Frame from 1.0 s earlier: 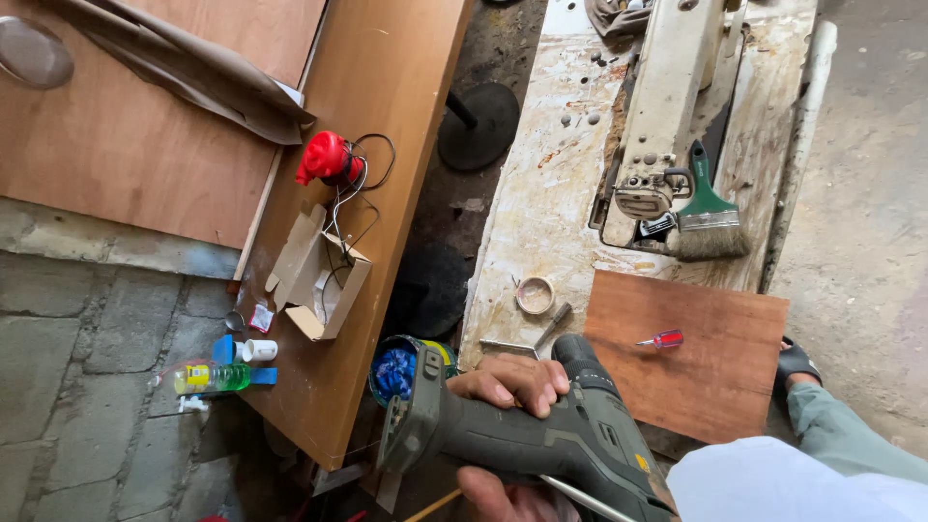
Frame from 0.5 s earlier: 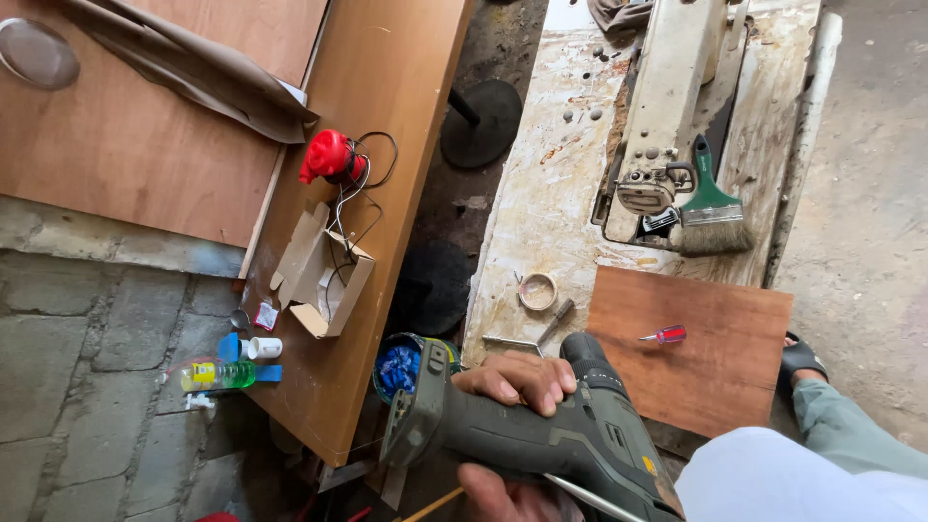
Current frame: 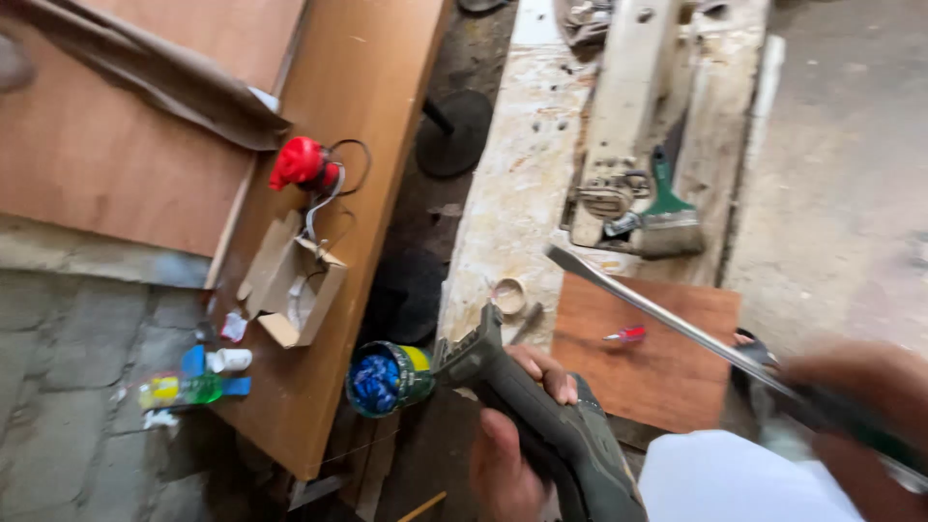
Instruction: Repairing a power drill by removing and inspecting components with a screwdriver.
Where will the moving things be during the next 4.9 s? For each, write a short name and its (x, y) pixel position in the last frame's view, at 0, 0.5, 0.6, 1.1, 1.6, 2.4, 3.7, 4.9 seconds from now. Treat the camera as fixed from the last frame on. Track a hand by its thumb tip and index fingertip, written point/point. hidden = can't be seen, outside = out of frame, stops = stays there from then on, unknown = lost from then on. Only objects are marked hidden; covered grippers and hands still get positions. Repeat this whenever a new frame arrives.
gray cordless power drill: (558, 435) (580, 448) (579, 455) (601, 438) (567, 336) (583, 337) (592, 349) (585, 322)
long flathead screwdriver with green-black handle: (754, 371) (569, 340) (576, 340) (605, 346) (688, 333) (682, 339) (688, 341) (665, 367)
left hand: (471, 429)/(532, 376) (601, 468)/(578, 375) (598, 486)/(588, 383) (629, 439)/(600, 350) (580, 335)/(558, 302) (605, 332)/(590, 301) (615, 350)/(609, 321) (606, 314)/(583, 287)
right hand: (758, 401)/(736, 354) (561, 437)/(558, 375) (573, 419)/(566, 360) (603, 440)/(590, 370) (724, 381)/(695, 336) (716, 370)/(679, 339) (742, 377)/(704, 357) (744, 440)/(681, 374)

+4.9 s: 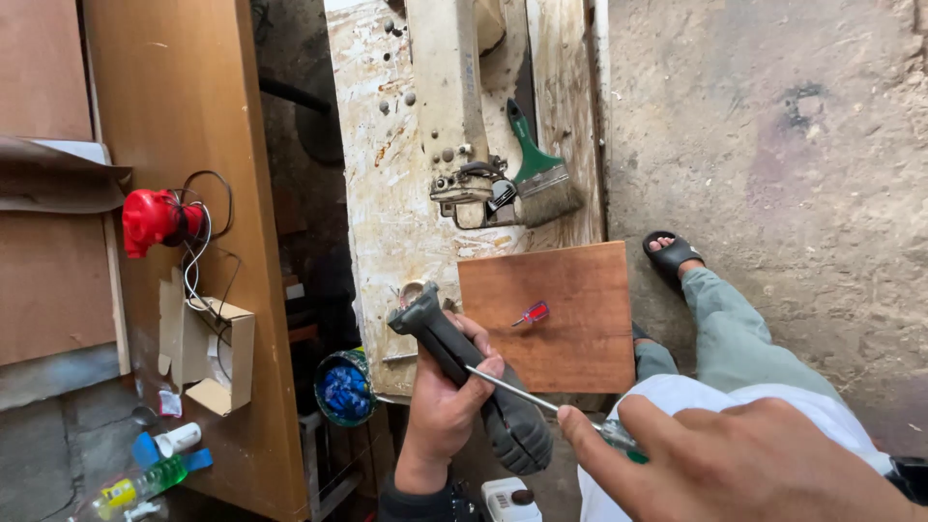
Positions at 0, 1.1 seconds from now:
left hand: (498, 364)/(468, 336) (484, 357)/(442, 339)
right hand: (655, 495)/(587, 419) (654, 474)/(578, 437)

